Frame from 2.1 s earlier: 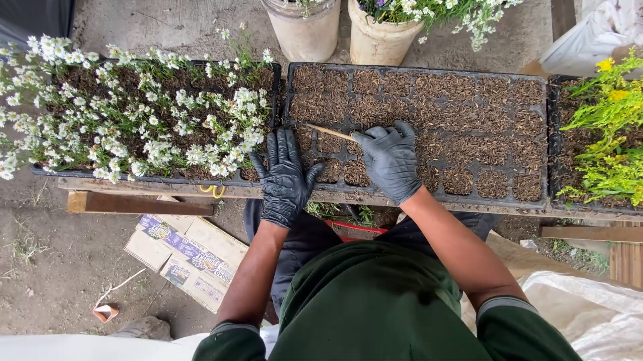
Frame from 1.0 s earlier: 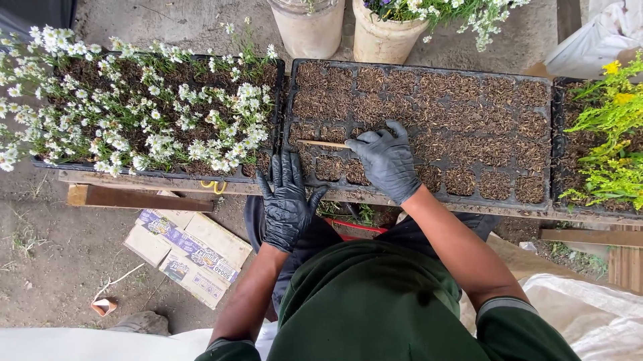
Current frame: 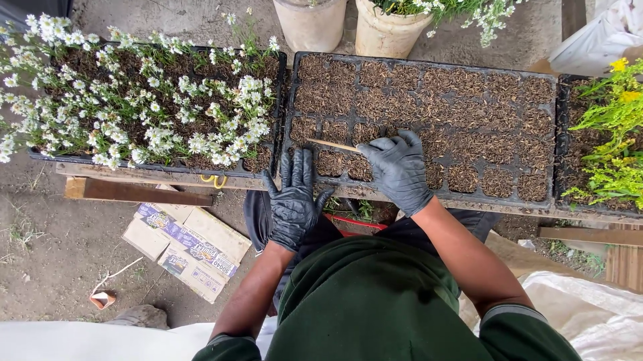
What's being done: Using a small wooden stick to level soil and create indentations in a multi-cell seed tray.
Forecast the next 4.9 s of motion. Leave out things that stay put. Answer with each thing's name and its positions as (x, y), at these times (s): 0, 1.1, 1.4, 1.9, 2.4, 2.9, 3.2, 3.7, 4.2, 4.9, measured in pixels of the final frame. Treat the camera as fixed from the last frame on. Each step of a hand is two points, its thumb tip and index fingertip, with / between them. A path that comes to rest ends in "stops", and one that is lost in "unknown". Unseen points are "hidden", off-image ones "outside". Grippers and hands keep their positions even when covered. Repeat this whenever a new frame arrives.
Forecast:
thin wooden stick: (335, 145) (348, 150) (355, 159) (388, 173) (389, 180) (392, 162) (409, 167) (407, 183) (408, 184) (431, 175)
left hand: (336, 191)/(308, 152) (338, 195)/(312, 155) (345, 199)/(321, 156) (357, 206)/(342, 160) (360, 209)/(356, 164) (366, 204)/(351, 152) (373, 211)/(371, 162) (375, 211)/(372, 164) (377, 212)/(375, 166) (396, 218)/(400, 167)
right hand: (376, 161)/(358, 148) (391, 165)/(372, 153) (398, 177)/(380, 162) (424, 181)/(411, 174) (432, 188)/(415, 175) (431, 178)/(418, 166) (451, 183)/(435, 168) (447, 191)/(433, 180) (446, 196)/(434, 186) (466, 190)/(460, 177)

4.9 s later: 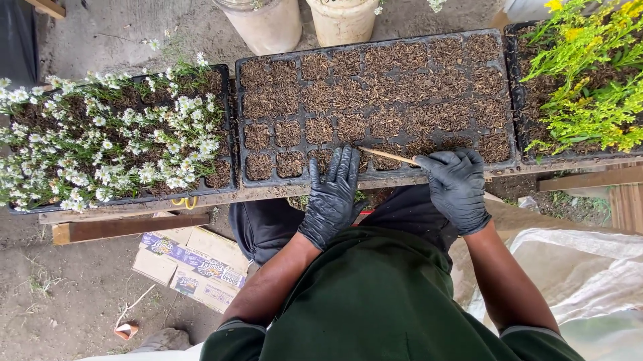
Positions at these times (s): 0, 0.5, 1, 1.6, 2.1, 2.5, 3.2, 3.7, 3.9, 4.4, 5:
thin wooden stick: (389, 155) (378, 146) (382, 153) (401, 157) (416, 147) (411, 152) (448, 146) (457, 147) (464, 150) (463, 151) (469, 152)
left hand: (367, 204)/(358, 154) (371, 204)/(361, 156) (370, 203)/(356, 155) (377, 201)/(364, 151) (378, 195)/(374, 148) (382, 197)/(378, 149) (396, 201)/(397, 151) (416, 201)/(422, 149) (421, 201)/(430, 149) (426, 202)/(432, 146) (427, 204)/(434, 149)
right hand: (426, 165)/(417, 153) (416, 159)/(401, 148) (423, 166)/(406, 152) (451, 160)/(434, 145) (454, 156)/(438, 144) (458, 170)/(442, 152) (491, 174)/(476, 150) (499, 169)/(486, 151) (503, 170)/(493, 153) (502, 171)/(493, 157) (505, 171)/(501, 157)

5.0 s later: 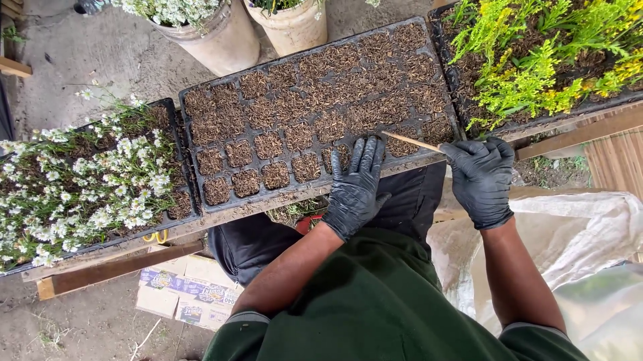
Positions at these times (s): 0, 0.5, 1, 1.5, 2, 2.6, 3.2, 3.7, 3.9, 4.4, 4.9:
thin wooden stick: (413, 141) (434, 133) (448, 138) (470, 135) (471, 134) (472, 132) (450, 109) (429, 116) (440, 112) (432, 116) (452, 133)
left hand: (389, 197)/(382, 143) (392, 196)/(383, 142) (418, 191)/(420, 134) (423, 185)/(417, 132) (438, 189)/(439, 133) (447, 188)/(448, 127) (435, 170)/(419, 109) (408, 163)/(393, 106) (416, 158)/(400, 97) (415, 153)/(399, 98) (424, 152)/(410, 100)
right hand: (450, 154)/(442, 141) (470, 150)/(457, 138) (485, 156)/(473, 143) (504, 158)/(493, 145) (507, 156)/(496, 145) (507, 156)/(498, 144) (483, 137)/(473, 120) (458, 146)/(448, 126) (464, 144)/(455, 122) (462, 146)/(453, 128) (483, 161)/(474, 146)

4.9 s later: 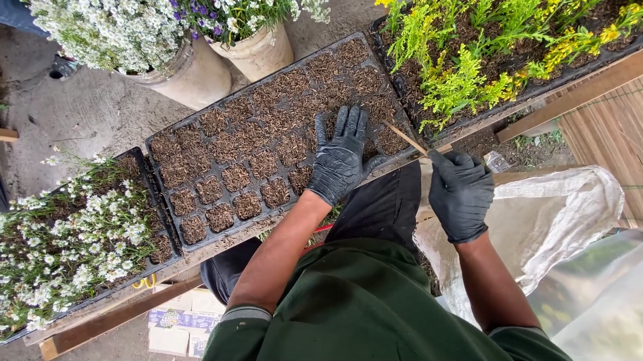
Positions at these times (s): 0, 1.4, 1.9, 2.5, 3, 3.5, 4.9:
thin wooden stick: (407, 139) (410, 125) (401, 117) (412, 122) (406, 111) (391, 114) (415, 124)
left hand: (387, 160)/(364, 112) (392, 161)/(376, 116) (394, 146)/(373, 100) (407, 152)/(390, 107) (402, 152)/(377, 107) (386, 149)/(359, 107) (409, 151)/(388, 105)
right hand: (440, 161)/(429, 149) (439, 152)/(429, 140) (429, 142)/(420, 128) (441, 148)/(432, 135) (433, 136)/(424, 122) (424, 137)/(412, 122) (451, 145)/(438, 132)

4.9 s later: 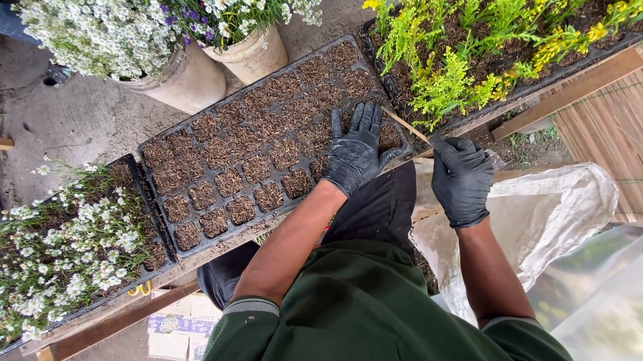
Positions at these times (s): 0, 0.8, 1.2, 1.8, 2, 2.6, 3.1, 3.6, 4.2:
thin wooden stick: (407, 125) (351, 143) (341, 147) (345, 142) (345, 150) (367, 139) (384, 136) (345, 137) (377, 130)
left hand: (402, 152)/(380, 106) (344, 171)/(303, 132) (346, 170)/(308, 130) (344, 167)/(310, 126) (346, 167)/(309, 125) (367, 164)/(335, 118) (376, 160)/(344, 115) (359, 161)/(322, 123) (381, 163)/(347, 118)
right hand: (443, 146)/(429, 133) (385, 162)/(375, 142) (375, 169)/(360, 152) (376, 171)/(365, 151) (373, 176)/(363, 157) (396, 167)/(389, 150) (409, 167)/(405, 148) (374, 153)/(367, 136) (407, 158)/(399, 140)

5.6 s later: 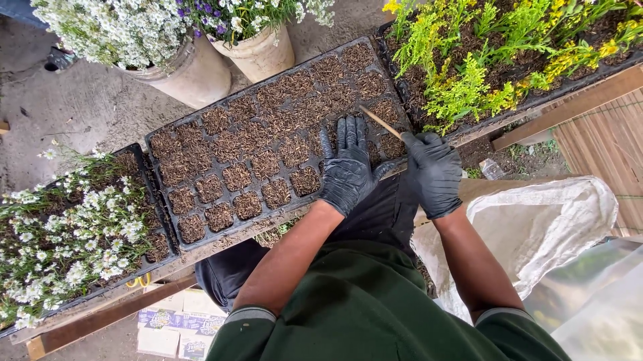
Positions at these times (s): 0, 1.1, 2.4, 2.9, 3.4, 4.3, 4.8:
thin wooden stick: (382, 123) (381, 131) (359, 137) (359, 138) (355, 139) (348, 160) (339, 157)
left hand: (394, 167)/(360, 120) (391, 168)/(362, 121) (369, 172)/(329, 130) (367, 177)/(334, 137) (366, 182)/(331, 141) (346, 193)/(312, 153) (344, 191)/(309, 148)
right hand: (412, 142)/(406, 128) (415, 152)/(403, 134) (394, 158)/(380, 141) (394, 160)/(383, 143) (391, 161)/(378, 141) (386, 176)/(374, 161) (372, 176)/(377, 151)

